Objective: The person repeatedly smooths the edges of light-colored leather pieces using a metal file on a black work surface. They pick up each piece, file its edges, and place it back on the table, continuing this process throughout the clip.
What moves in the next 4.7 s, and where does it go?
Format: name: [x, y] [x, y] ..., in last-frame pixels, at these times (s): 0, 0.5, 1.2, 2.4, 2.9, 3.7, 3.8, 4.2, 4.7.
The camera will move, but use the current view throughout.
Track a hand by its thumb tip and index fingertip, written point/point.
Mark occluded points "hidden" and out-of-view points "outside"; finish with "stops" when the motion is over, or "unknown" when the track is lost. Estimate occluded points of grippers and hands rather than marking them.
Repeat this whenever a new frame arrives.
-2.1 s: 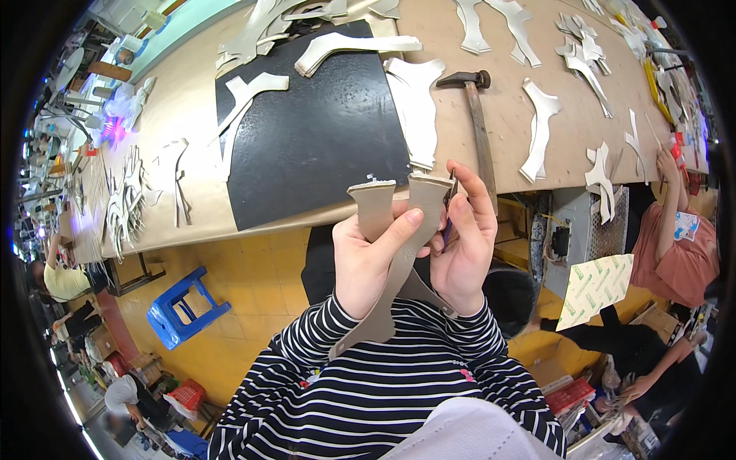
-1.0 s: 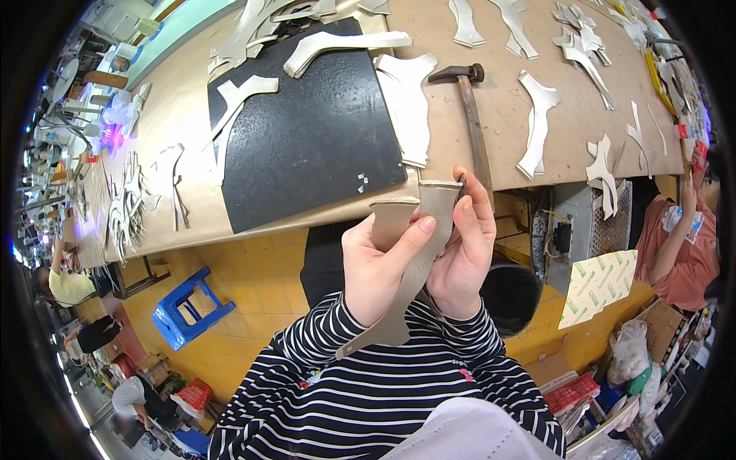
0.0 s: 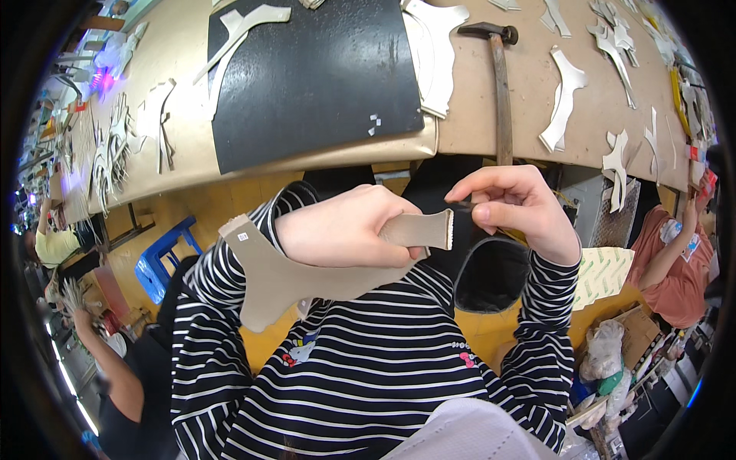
wide Y-shaped cream leather piece: [308, 283] [305, 288] [306, 288] [316, 82] [316, 82] [358, 57] [364, 62] [354, 76] [368, 39]
wide Y-shaped cream leather piece: [414, 231] [412, 242] [412, 243] [237, 107] [232, 129] [187, 129] stops
narrow-tailed cream leather piece: hidden hidden hidden outside [234, 36] [207, 95] [204, 96] [393, 98] [460, 129]
small purple-handled snips: [462, 207] [454, 222] [453, 222] [522, 66] stops
left hand: [410, 259]/[410, 254] [402, 262]/[395, 260] [396, 264]/[396, 262] [239, 90]/[242, 93] [288, 120]/[285, 102] [231, 106]/[233, 98] [228, 107]/[229, 98] [328, 116]/[308, 81] [392, 59]/[355, 45]
right hand: [475, 213]/[451, 197] [454, 231]/[438, 222] [453, 224]/[444, 220] [346, 11]/outside [279, 25]/[286, 19] [359, 132]/[341, 115] [374, 128]/[355, 113] [413, 99]/[410, 86] [474, 131]/[469, 121]

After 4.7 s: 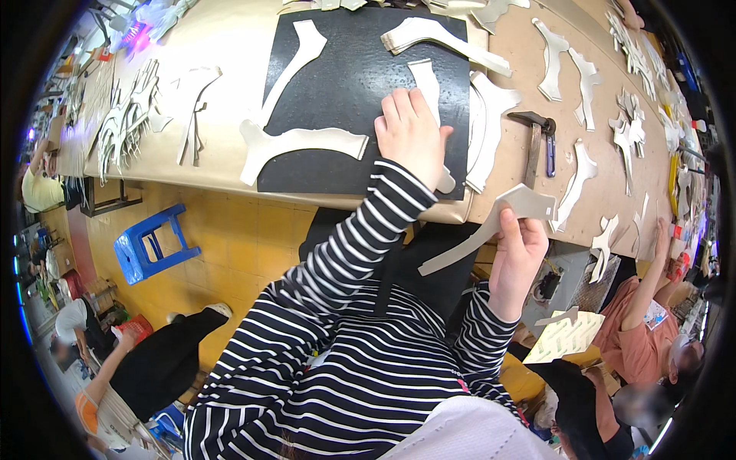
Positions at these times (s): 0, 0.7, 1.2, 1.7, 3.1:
wide Y-shaped cream leather piece: [430, 98] [438, 70] [362, 94] [367, 81] [376, 92]
narrow-tailed cream leather piece: [501, 215] [522, 227] [476, 199] [433, 161] [424, 159]
left hand: [447, 124]/[418, 100] [330, 99]/[365, 73] [377, 164]/[388, 151] [402, 133]/[410, 123] [406, 134]/[412, 119]
right hand: [507, 214]/[504, 203] [533, 222]/[551, 206] [492, 192]/[512, 177] [443, 153]/[451, 138] [428, 148]/[440, 136]

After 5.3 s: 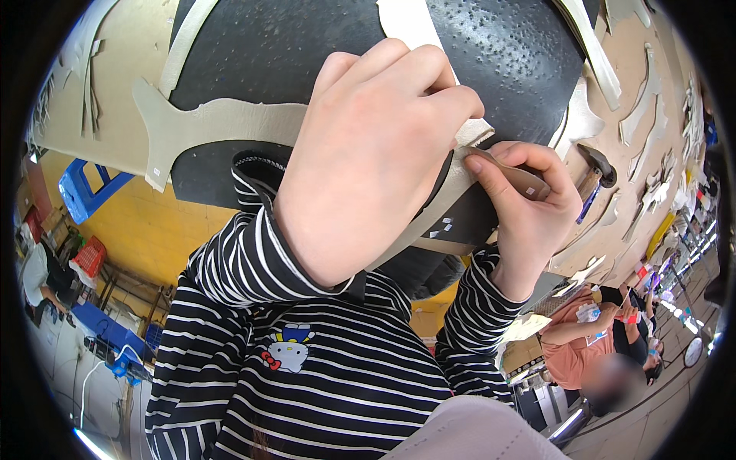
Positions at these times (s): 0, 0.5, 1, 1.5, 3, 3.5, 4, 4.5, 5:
wide Y-shaped cream leather piece: [407, 23] [408, 15] [405, 14] [403, 13] [398, 9] stops
narrow-tailed cream leather piece: [460, 175] [460, 166] [465, 162] [466, 160] [471, 157] stops
left hand: [439, 139]/[466, 111] [435, 134]/[468, 105] [432, 131]/[470, 108] [432, 135]/[470, 108] [451, 129]/[469, 106] stops
right hand: [474, 159]/[494, 152] [473, 152]/[493, 148] [479, 147]/[498, 141] [483, 144]/[499, 139] [484, 144]/[502, 138] [490, 137]/[500, 136] [490, 135]/[500, 133] stops

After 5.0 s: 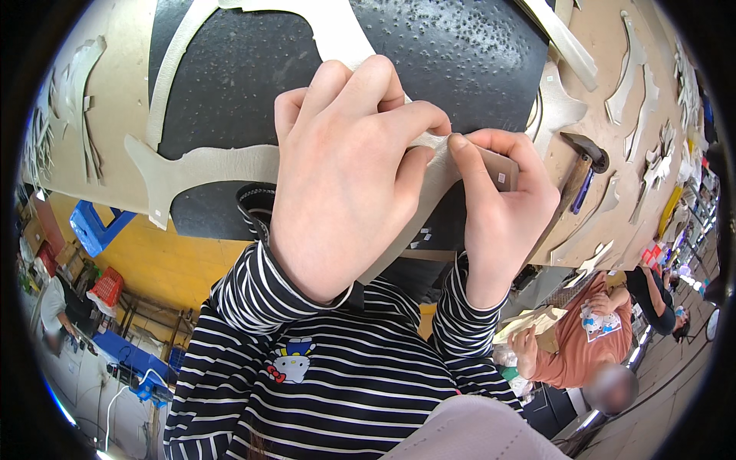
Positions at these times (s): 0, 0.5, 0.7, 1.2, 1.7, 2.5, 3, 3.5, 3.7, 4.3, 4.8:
wide Y-shaped cream leather piece: [342, 34] [351, 52] [350, 53] [339, 33] [328, 10] hidden hidden hidden hidden hidden hidden
wide Y-shaped cream leather piece: [209, 163] [209, 163] [209, 163] [209, 163] [209, 163] [209, 163] [209, 163] [209, 163] [209, 163] [229, 88] [252, 84]
narrow-tailed cream leather piece: [442, 170] [444, 171] [441, 173] [439, 170] [435, 156] hidden hidden hidden hidden hidden hidden
narrow-tailed cream leather piece: [186, 29] [186, 29] [186, 29] [186, 29] [186, 29] [186, 29] outside [336, 113] [400, 183] [531, 260] [477, 226]
wooden-handled hammer: [576, 177] [576, 177] [582, 185] [562, 221] [584, 204] [576, 212] stops
left hand: [413, 151]/[428, 128] [390, 203]/[410, 159] [390, 191]/[406, 165] [346, 138]/[382, 110] [383, 116]/[401, 104] unknown
right hand: [457, 141]/[471, 141] [563, 183]/[593, 173] [569, 191]/[593, 176] [536, 227]/[549, 201] [569, 204]/[588, 183] [540, 246]/[555, 232] [475, 222]/[483, 205] [387, 204]/[336, 153] [469, 173]/[475, 150] [500, 245]/[530, 225] [437, 207]/[455, 186]

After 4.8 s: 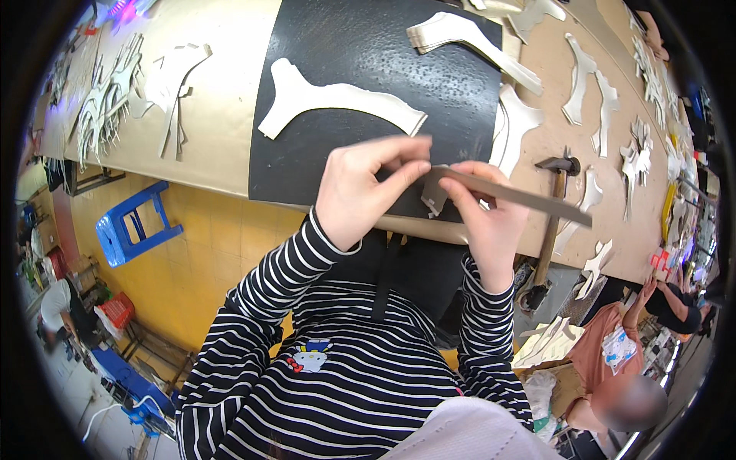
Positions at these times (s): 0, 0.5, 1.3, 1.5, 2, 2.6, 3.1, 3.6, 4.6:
wide Y-shaped cream leather piece: [333, 97] [309, 97] stops
narrow-tailed cream leather piece: [471, 182] [453, 140] [449, 136] stops
left hand: [420, 169]/[424, 148] [398, 134]/[411, 114] [398, 137]/[413, 114] [398, 136]/[412, 114] [394, 142]/[415, 115] [395, 145]/[414, 116] [400, 146]/[413, 116] stops
right hand: [445, 182]/[454, 165] [440, 152]/[449, 140] [439, 148]/[450, 135] [439, 148]/[448, 134] [439, 146]/[450, 133] [437, 147]/[445, 134] [436, 149]/[445, 136] [437, 143]/[445, 130] [438, 141]/[446, 131]

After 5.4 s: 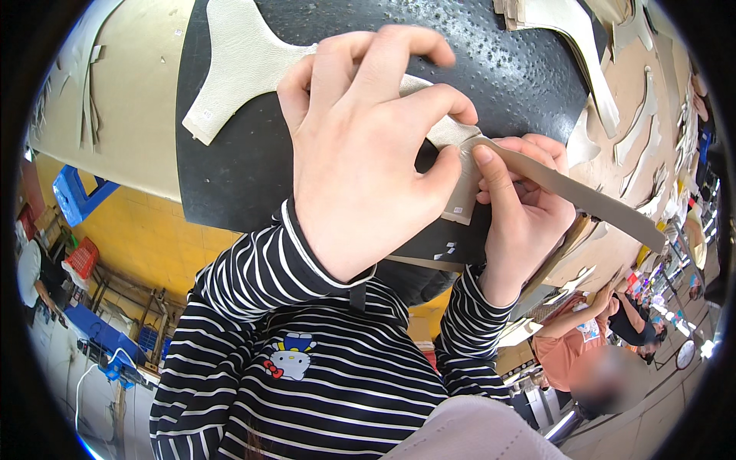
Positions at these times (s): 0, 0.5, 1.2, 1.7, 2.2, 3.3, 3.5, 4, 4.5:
wide Y-shaped cream leather piece: [279, 63] [278, 64] [280, 65] [278, 66] [283, 66] [283, 65] [281, 60] [276, 40] [280, 43]
narrow-tailed cream leather piece: [503, 154] [503, 154] [508, 153] [507, 153] [512, 152] [516, 140] [515, 136] [500, 141] [500, 141]
wooden-handled hammer: [574, 233] [574, 233] [574, 233] [574, 233] [574, 233] [574, 233] [574, 233] [585, 230] [505, 179]
left hand: [433, 147]/[452, 124] [431, 130]/[441, 115] [420, 113]/[427, 104] [419, 112]/[423, 105] [437, 125]/[438, 121] [448, 133]/[447, 122] [451, 126]/[447, 116] [407, 94]/[412, 85] [387, 99]/[399, 90]
right hand: [479, 149]/[494, 140] [477, 151]/[491, 141] [480, 148]/[492, 136] [478, 147]/[491, 135] [480, 145]/[490, 135] [475, 130]/[491, 115] [508, 129]/[557, 107] [578, 227]/[598, 218] [493, 200]/[499, 173]

